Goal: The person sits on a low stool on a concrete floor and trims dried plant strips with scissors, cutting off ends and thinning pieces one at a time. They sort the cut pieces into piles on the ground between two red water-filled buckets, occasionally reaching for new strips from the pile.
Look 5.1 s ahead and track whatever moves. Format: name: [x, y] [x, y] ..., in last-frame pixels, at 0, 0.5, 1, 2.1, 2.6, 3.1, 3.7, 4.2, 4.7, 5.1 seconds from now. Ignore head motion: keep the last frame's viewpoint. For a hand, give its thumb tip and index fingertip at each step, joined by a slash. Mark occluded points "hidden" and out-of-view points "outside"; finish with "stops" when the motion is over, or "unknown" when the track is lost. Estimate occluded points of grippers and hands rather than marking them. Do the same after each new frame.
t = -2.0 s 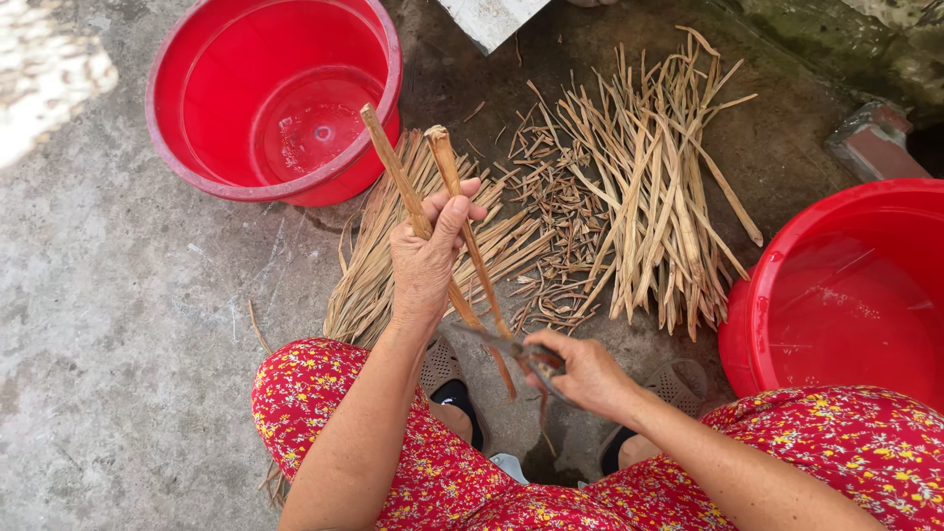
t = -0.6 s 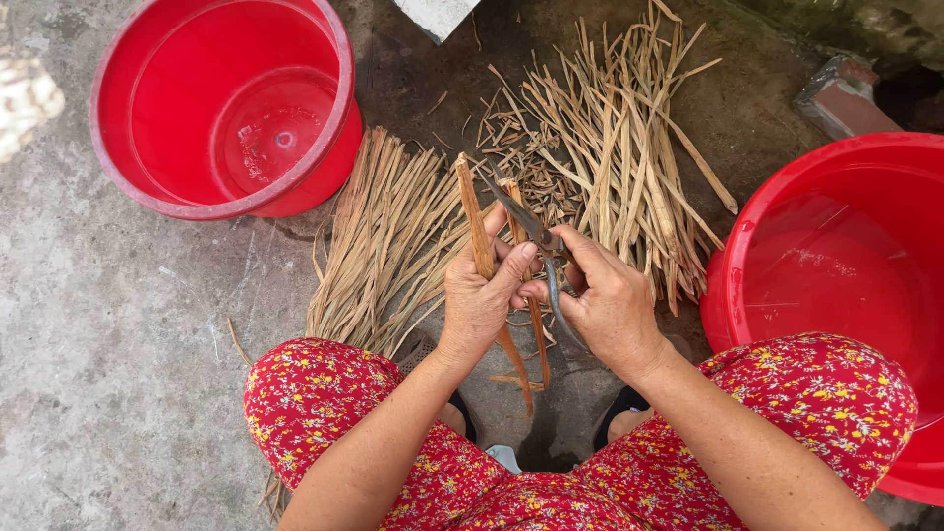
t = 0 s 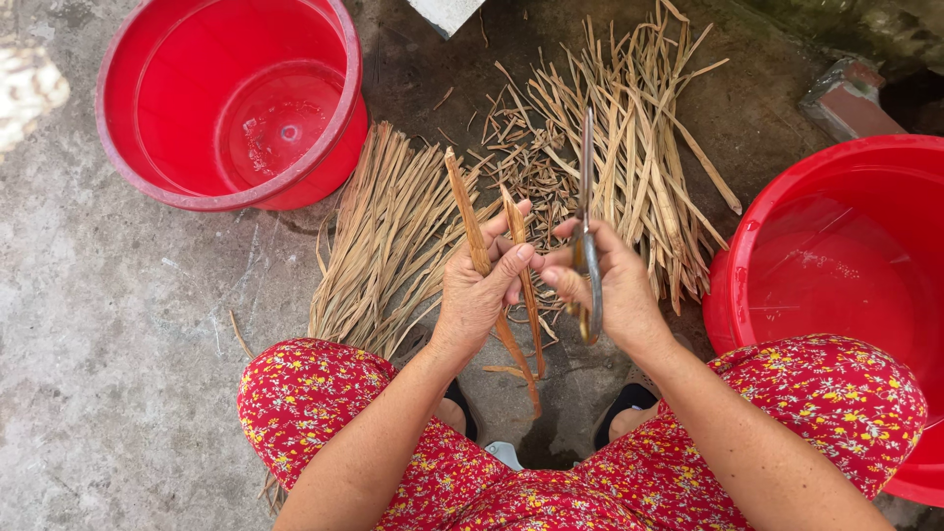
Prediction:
large metal scissors: [584, 233] [615, 217] [641, 196] [621, 228] [574, 242] [554, 247] [543, 261] [686, 187] [588, 279] [535, 393]
pair of dried plant strips: [503, 276] [519, 263] [561, 281] [572, 307] [547, 297] [542, 297] [536, 301] [631, 215] [446, 239] [409, 252]
left hand: [527, 249]/[521, 205] [540, 256]/[550, 232] [584, 302]/[575, 269] [560, 292]/[570, 281] [525, 252]/[528, 248] [522, 248]/[522, 249] [515, 246]/[517, 242] [534, 258]/[561, 287] [424, 193]/[451, 178] [375, 198]/[404, 180]
right hand: [545, 274]/[555, 236] [561, 259]/[586, 216] [585, 237]/[608, 199] [572, 265]/[593, 215] [543, 294]/[581, 216] [530, 299]/[565, 233] [525, 299]/[539, 244] [612, 224]/[651, 183] [559, 346]/[555, 297] [543, 428]/[520, 395]

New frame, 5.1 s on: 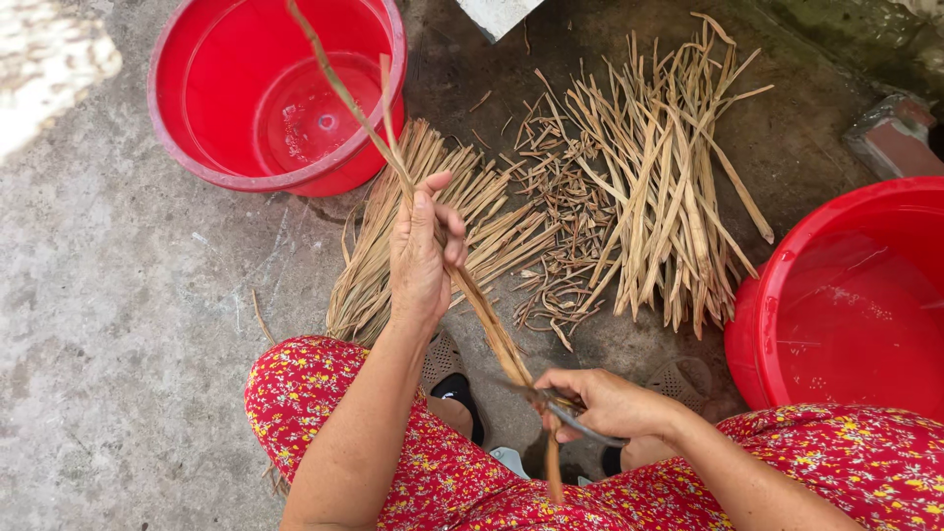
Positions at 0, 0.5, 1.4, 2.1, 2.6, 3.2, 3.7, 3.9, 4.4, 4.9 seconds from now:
large metal scissors: [552, 403] [631, 281] [644, 300] [546, 297] [572, 287] [801, 176] [850, 240] [868, 263] [921, 332] [875, 211]
pair of dried plant strips: [443, 251] [470, 283] [482, 307] [487, 261] [472, 189] hidden hidden hidden hidden hidden
pair of dried plant strips: hidden hidden hidden hidden hidden hidden hidden hidden [505, 253] [500, 205]
left hand: [417, 194]/[446, 179] [477, 250]/[517, 268] [520, 279]/[539, 304] [462, 210]/[503, 230] [428, 180]/[442, 155] [424, 204]/[428, 194] [457, 276]/[455, 275] [461, 284]/[457, 279] [482, 279]/[467, 265] [503, 227]/[502, 233]
right hand: [557, 439]/[537, 403] [614, 315]/[604, 268] [605, 307]/[616, 274] [528, 350]/[537, 291] [546, 307]/[555, 277] [775, 190]/[795, 155] [821, 198]/[817, 182] [863, 225]/[861, 215] [883, 255]/[913, 223] [821, 233]/[867, 190]

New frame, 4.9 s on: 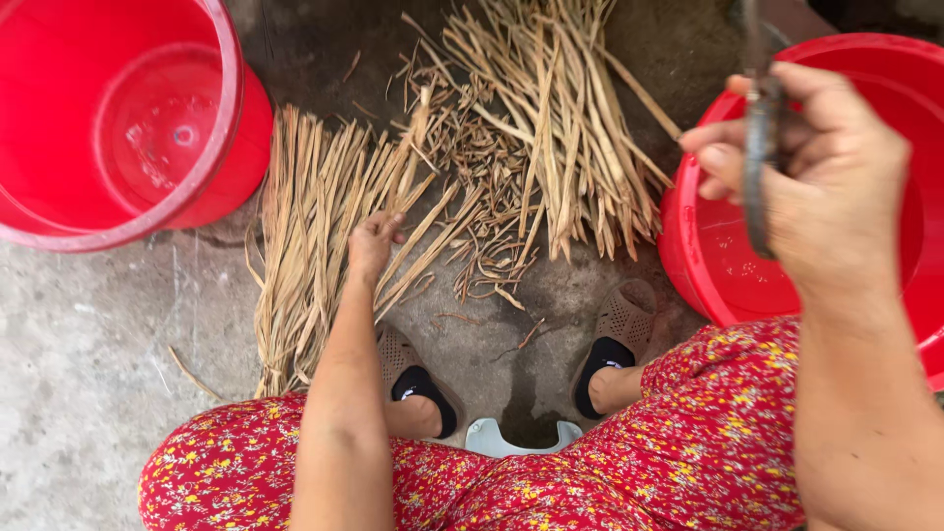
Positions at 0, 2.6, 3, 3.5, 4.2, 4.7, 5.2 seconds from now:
large metal scissors: [760, 111] hidden [621, 124] [577, 169] [558, 181] [522, 216] [569, 170]
pair of dried plant strips: [398, 184] hidden [539, 241] [504, 225] [516, 238] [485, 253] [475, 251]
left hand: [408, 208]/[411, 214] [595, 143]/[590, 113] [544, 177]/[558, 146] [509, 150]/[510, 118] [525, 166]/[516, 135] [457, 139]/[473, 116] [408, 124]/[431, 113]
right hand: [711, 148]/[747, 88] [568, 131]/[607, 77] [590, 187]/[619, 114] [538, 226]/[579, 141] [529, 228]/[547, 166] [497, 253]/[499, 208] [534, 220]/[530, 183]

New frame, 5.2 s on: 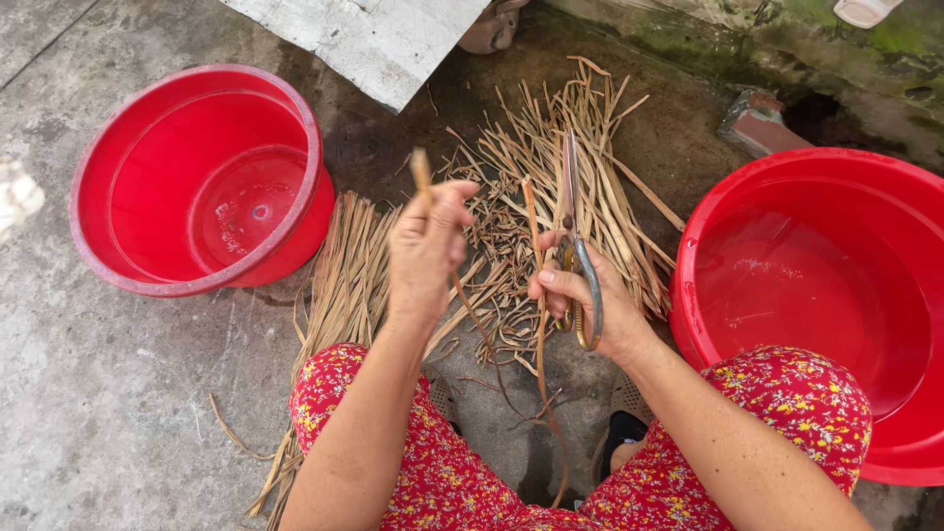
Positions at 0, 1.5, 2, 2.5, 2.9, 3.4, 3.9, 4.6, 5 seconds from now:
large metal scissors: [571, 236] [523, 337] [515, 370] [588, 246] [543, 254] [583, 226] [565, 234] [505, 292] [624, 167]
pair of dried plant strips: [494, 295] [445, 231] [408, 251] [474, 225] [472, 243] [451, 216] [454, 229] [421, 220] [569, 179]
left hand: [449, 196]/[467, 190] [430, 182]/[453, 174] [387, 169]/[408, 162] [476, 230]/[479, 221] [474, 250]/[470, 242] [442, 235]/[453, 229] [446, 245]/[459, 248] [329, 190]/[310, 164] [334, 206]/[319, 176]
right hand: [543, 273]/[540, 246] [511, 370]/[507, 341] [528, 402]/[499, 357] [566, 291]/[582, 223] [531, 296]/[545, 240] [555, 254]/[566, 214] [540, 265]/[543, 232] [483, 310]/[490, 279] [602, 178]/[617, 161]

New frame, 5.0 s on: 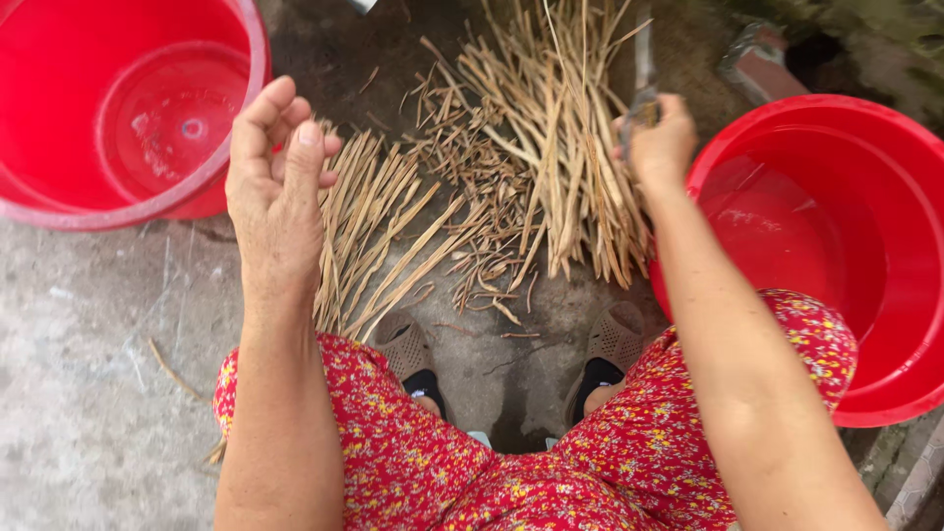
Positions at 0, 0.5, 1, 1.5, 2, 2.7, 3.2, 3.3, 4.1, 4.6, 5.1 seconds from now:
large metal scissors: [643, 100] hidden hidden hidden hidden [647, 166] [520, 231] [563, 188] [466, 343] [647, 228] [701, 174]
bunch of dried plant strips: hidden hidden hidden [337, 327] [302, 314] [212, 220] [501, 247] [537, 214] [367, 209] [536, 230] [572, 252]
single dried plant strip: hidden hidden hidden hidden hidden [298, 250] [434, 262] [437, 243] stops
left hand: [308, 127]/[283, 83] [214, 194]/[216, 182] [278, 346]/[262, 342] [343, 362]/[328, 358] [305, 352]/[288, 340] [188, 247]/[193, 244] [456, 378]/[460, 317] [407, 381]/[413, 318] [328, 131]/[342, 100] [550, 254]/[542, 197] [575, 247]/[585, 243]
right hand: [616, 112]/[635, 93] [645, 167]/[670, 133] [568, 319]/[578, 295] [574, 339]/[582, 315] [667, 195]/[681, 162] [604, 190]/[611, 170] [493, 249]/[493, 230] [522, 225]/[526, 201] [495, 362]/[470, 328] [578, 265]/[619, 216] [637, 226]/[651, 180]

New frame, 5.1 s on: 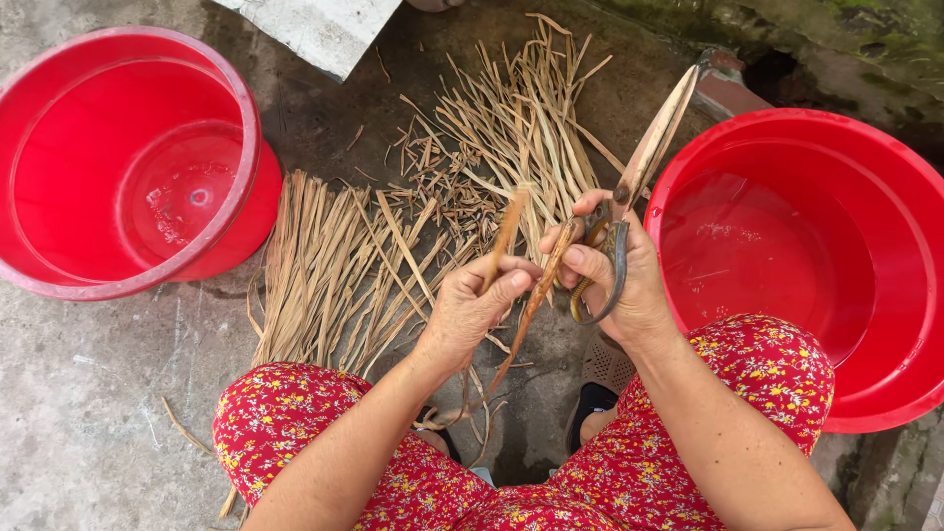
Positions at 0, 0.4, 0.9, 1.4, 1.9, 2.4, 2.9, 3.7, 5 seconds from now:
large metal scissors: [619, 199] [599, 221] [530, 254] [520, 261] [516, 266] [549, 235] [589, 213] [531, 249] [510, 285]
bunch of dried plant strips: [519, 280] [514, 290] [479, 295] [483, 295] [471, 298] [468, 303] [504, 297] [496, 287] [371, 260]
left hand: [523, 276]/[535, 270] [533, 281]/[538, 272] [485, 251]/[496, 234] [489, 257]/[486, 248] [478, 259]/[477, 253] [483, 270]/[482, 262] [541, 306]/[534, 288] [571, 380]/[583, 347] [359, 192]/[384, 180]
right hand: [569, 251]/[580, 208] [549, 257]/[573, 212] [498, 308]/[531, 233] [489, 309]/[524, 240] [491, 304]/[504, 257] [511, 276]/[523, 241] [539, 252]/[556, 216] [513, 279]/[507, 268] [493, 321]/[498, 267]

